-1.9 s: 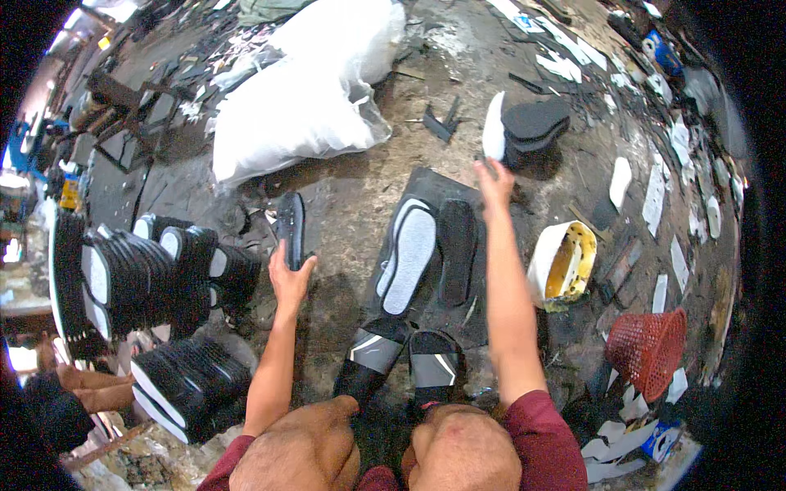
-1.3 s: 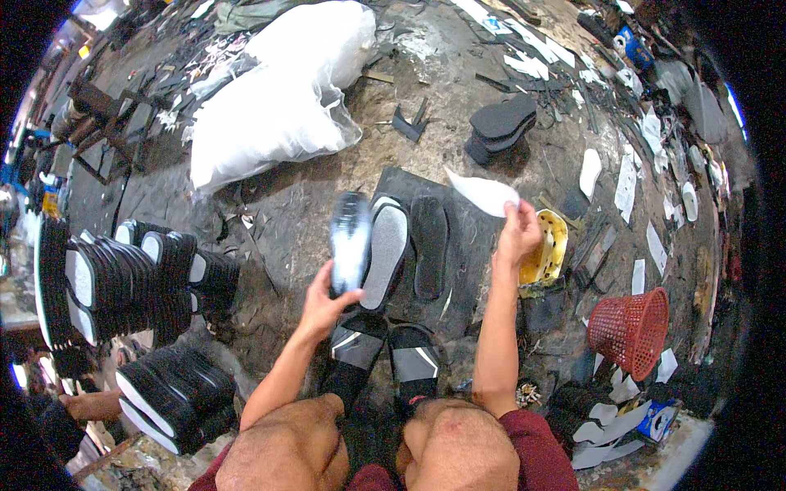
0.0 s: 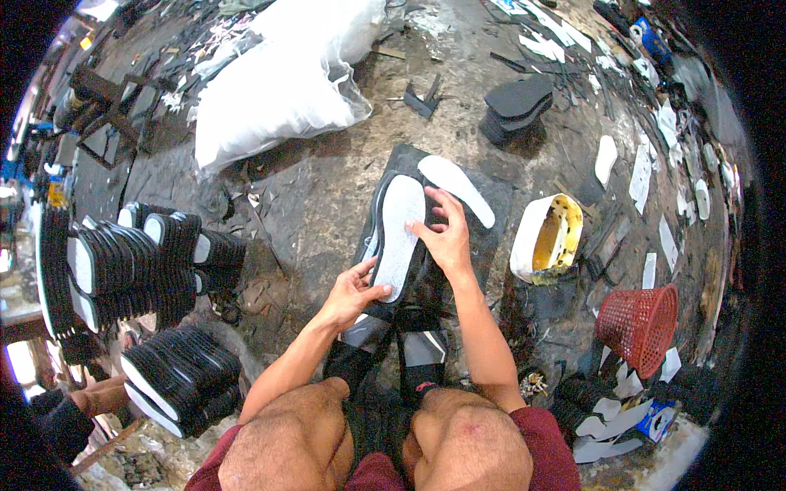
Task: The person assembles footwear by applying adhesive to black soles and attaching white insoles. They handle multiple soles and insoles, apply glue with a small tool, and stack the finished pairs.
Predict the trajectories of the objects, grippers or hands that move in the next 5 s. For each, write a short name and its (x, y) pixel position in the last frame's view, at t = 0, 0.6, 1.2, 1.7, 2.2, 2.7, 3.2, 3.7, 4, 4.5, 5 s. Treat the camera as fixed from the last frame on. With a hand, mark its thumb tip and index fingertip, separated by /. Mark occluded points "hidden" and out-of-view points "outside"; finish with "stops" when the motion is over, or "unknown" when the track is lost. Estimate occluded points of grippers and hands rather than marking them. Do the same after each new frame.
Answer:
black sole: (381, 236) (402, 251) (382, 224) (379, 222) (379, 222) (379, 222) (379, 222) (379, 222) (379, 222) (379, 222) hidden
white insole: (398, 236) (403, 249) (384, 222) (379, 220) (379, 220) (379, 220) (379, 220) (379, 220) (379, 220) (379, 220) hidden
white insole: (458, 187) (458, 187) (458, 187) (484, 212) (489, 237) (459, 241) (461, 249) (453, 261) (451, 261) (396, 229) (391, 218)
black sole: (442, 223) (442, 223) (442, 223) (442, 223) (456, 253) (449, 247) (458, 248) (458, 264) (457, 265) (400, 232) (392, 220)
stack of soles with white insoles: (371, 226) (371, 226) (371, 226) (371, 226) (371, 226) (371, 226) (371, 226) (371, 226) (371, 226) (385, 229) (394, 231)
left hand: (389, 289)/(381, 259) (392, 291)/(388, 263) (383, 258)/(374, 232) (445, 285)/(416, 247) (423, 258)/(433, 263) (441, 285)/(437, 271) (438, 296)/(432, 270) (434, 291)/(433, 275) (430, 292)/(431, 274) (385, 245)/(373, 219) (382, 234)/(384, 227)
right hand: (409, 227)/(431, 194) (407, 215)/(419, 190) (404, 279)/(416, 246) (470, 225)/(466, 223) (472, 261)/(466, 259) (447, 269)/(451, 258) (464, 244)/(474, 229) (457, 239)/(475, 204) (447, 214)/(457, 181) (388, 286)/(399, 256) (385, 242)/(425, 223)

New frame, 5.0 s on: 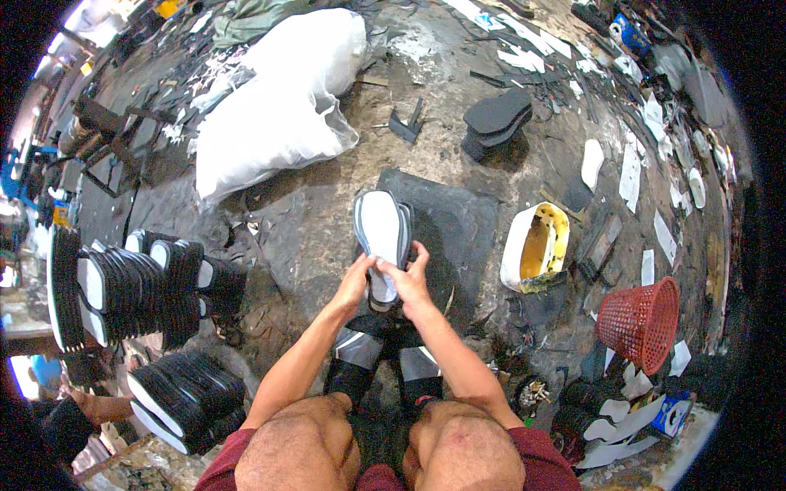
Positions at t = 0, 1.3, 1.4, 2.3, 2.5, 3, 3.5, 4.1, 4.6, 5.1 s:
white insole: (381, 239) hidden hidden (36, 278) (39, 276) (29, 299) (29, 299) (29, 299) hidden hidden
black sole: (381, 242) (368, 238) (291, 239) (42, 280) (44, 278) (34, 297) (34, 297) (34, 297) hidden hidden
stack of soles with white insoles: (384, 252) (377, 265) (309, 277) (49, 287) (50, 286) (35, 297) stops
stack of black soles: (496, 123) (496, 123) (496, 123) (496, 123) (496, 123) (496, 123) (494, 126) (458, 119) (357, 297) (334, 249)
left hand: (373, 256)/(376, 249) (343, 305)/(309, 242) (288, 326)/(220, 264) (35, 331)/(49, 325) (38, 336)/(58, 331) (264, 373)/(259, 365) (298, 361)/(286, 348) (316, 302)/(309, 287) (341, 298)/(352, 302) (339, 277)/(301, 221)
right hand: (377, 263)/(416, 243) (437, 272)/(443, 196) (399, 264)/(402, 157) (35, 221)/(55, 196) (36, 207)/(53, 192) (425, 36)/(433, 30) (490, 121)/(508, 145) (445, 138)/(499, 128) (388, 309)/(359, 325) (520, 307)/(547, 293)

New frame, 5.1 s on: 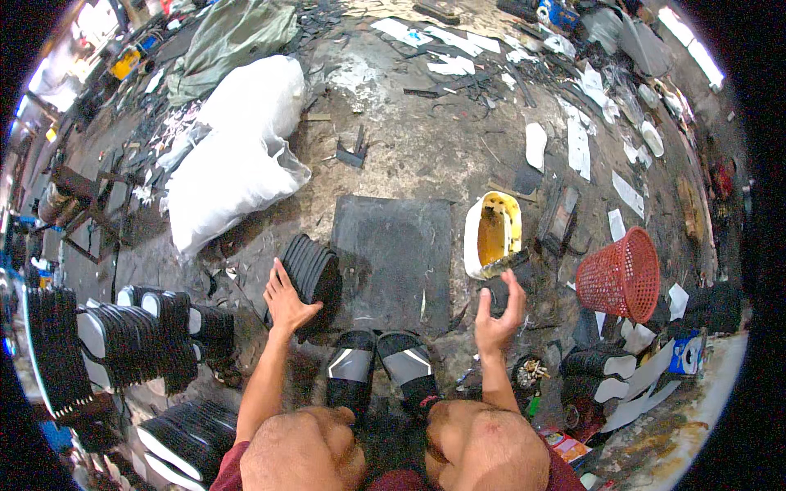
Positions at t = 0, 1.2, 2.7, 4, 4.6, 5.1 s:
stack of black soles: (307, 277) (395, 247) stops
flat black glue spreader: (496, 296) (530, 233) (365, 244) (403, 258) (422, 216) (413, 189)
black sole: hidden (393, 252) (393, 252) (391, 243) (396, 251) (399, 238)
left hand: (317, 303)/(272, 258) (476, 287)/(462, 242) (400, 301)/(389, 281) (398, 307)/(347, 259) (416, 298)/(375, 252) (405, 287)/(358, 243)
right hand: (487, 292)/(509, 272) (535, 230)/(543, 217) (379, 248)/(356, 242) (411, 268)/(414, 250) (427, 230)/(434, 214) (429, 196)/(408, 188)

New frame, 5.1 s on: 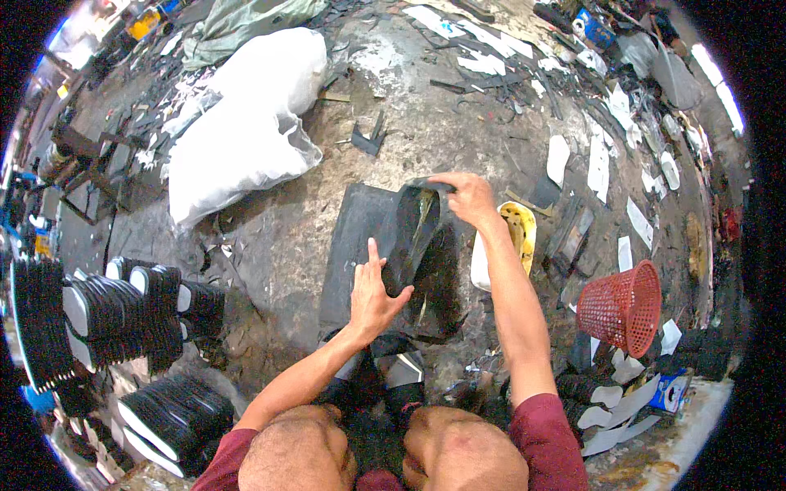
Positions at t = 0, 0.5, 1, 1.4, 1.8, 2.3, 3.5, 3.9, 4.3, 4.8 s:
flat black glue spreader: (430, 188) (412, 245) (442, 279) (500, 242) (415, 175) (341, 326) (395, 318) (494, 269) (434, 188) (341, 321)
black sole: (410, 239) (409, 239) (409, 239) (348, 226) stops
black sole: hidden hidden hidden (400, 240) (400, 240) (400, 240) (400, 240) (315, 221) (311, 235) (311, 235)
left hand: (408, 289)/(364, 238) (391, 293)/(357, 250) (376, 287)/(343, 249) (352, 269)/(308, 231) (402, 298)/(392, 280) (257, 251)/(251, 236) (357, 273)/(342, 241) (331, 275)/(289, 237) (395, 295)/(392, 275) (269, 249)/(267, 238)
right hand: (446, 198)/(424, 185) (426, 259)/(417, 242) (455, 303)/(454, 278) (494, 255)/(508, 235) (417, 180)/(423, 167) (359, 332)/(346, 317) (415, 330)/(404, 310) (488, 277)/(498, 258) (436, 193)/(447, 174) (349, 327)/(338, 317)

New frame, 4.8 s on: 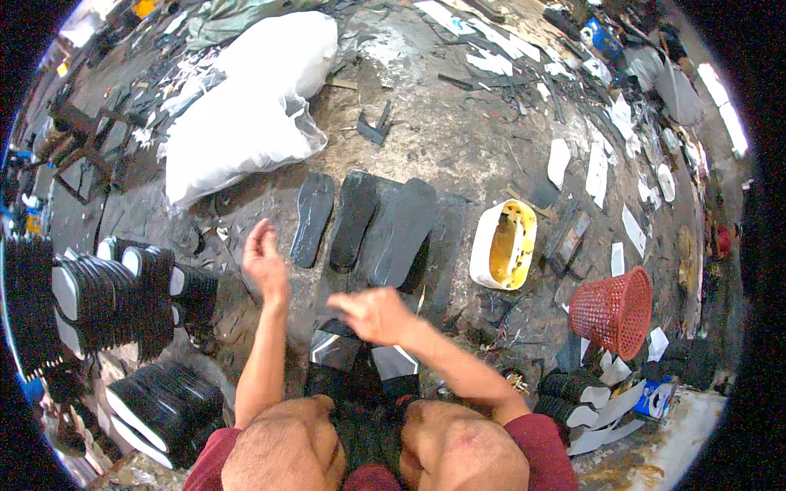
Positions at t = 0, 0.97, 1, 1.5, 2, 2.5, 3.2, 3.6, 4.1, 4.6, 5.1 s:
flat black glue spreader: (340, 309) (408, 238) (400, 249) (489, 253) (498, 234) (396, 188) (421, 201) (424, 211) (456, 262) (494, 251) (429, 178)
black sole: (403, 232) (403, 232) (403, 232) (404, 231) (278, 229) stops
black sole: hidden hidden hidden hidden (404, 234) (404, 234) (404, 234) (404, 234) (408, 234) (243, 245) (246, 249)
left hand: (268, 233)/(266, 221) (374, 277)/(346, 243) (362, 270)/(335, 243) (399, 290)/(368, 234) (293, 268)/(263, 241) (385, 280)/(382, 266) (396, 291)/(372, 241) (386, 290)/(370, 242) (403, 291)/(375, 237) (259, 287)/(224, 262) (395, 289)/(395, 277)
right hand: (348, 316)/(338, 305) (427, 250)/(414, 235) (419, 265)/(405, 250) (485, 267)/(494, 244) (493, 247)/(506, 226) (405, 197)/(402, 183) (442, 212)/(425, 197) (441, 226)/(429, 213) (457, 278)/(461, 256) (488, 262)/(498, 243) (430, 184)/(438, 165)

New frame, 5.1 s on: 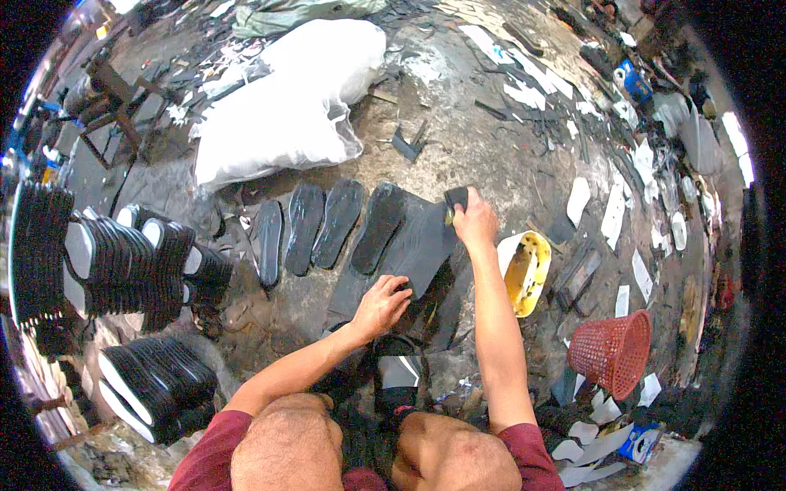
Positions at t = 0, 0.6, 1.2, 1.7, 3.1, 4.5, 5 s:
flat black glue spreader: (456, 200) (375, 291) (448, 224) (408, 316) hidden hidden hidden
bundle of white insoles: hidden hidden hidden hidden hidden (476, 167) (476, 202)
left hand: (408, 302)/(410, 291) (303, 223)/(302, 206) (408, 304)/(401, 252) (330, 295)/(320, 265) (349, 336)/(348, 329) (352, 324)/(351, 316) (365, 322)/(369, 312)
right hand: (455, 206)/(466, 189) (396, 311)/(390, 292) (464, 231)/(448, 218) (423, 338)/(422, 317) (345, 145)/(359, 134) (497, 168)/(507, 167) (539, 179)/(544, 166)

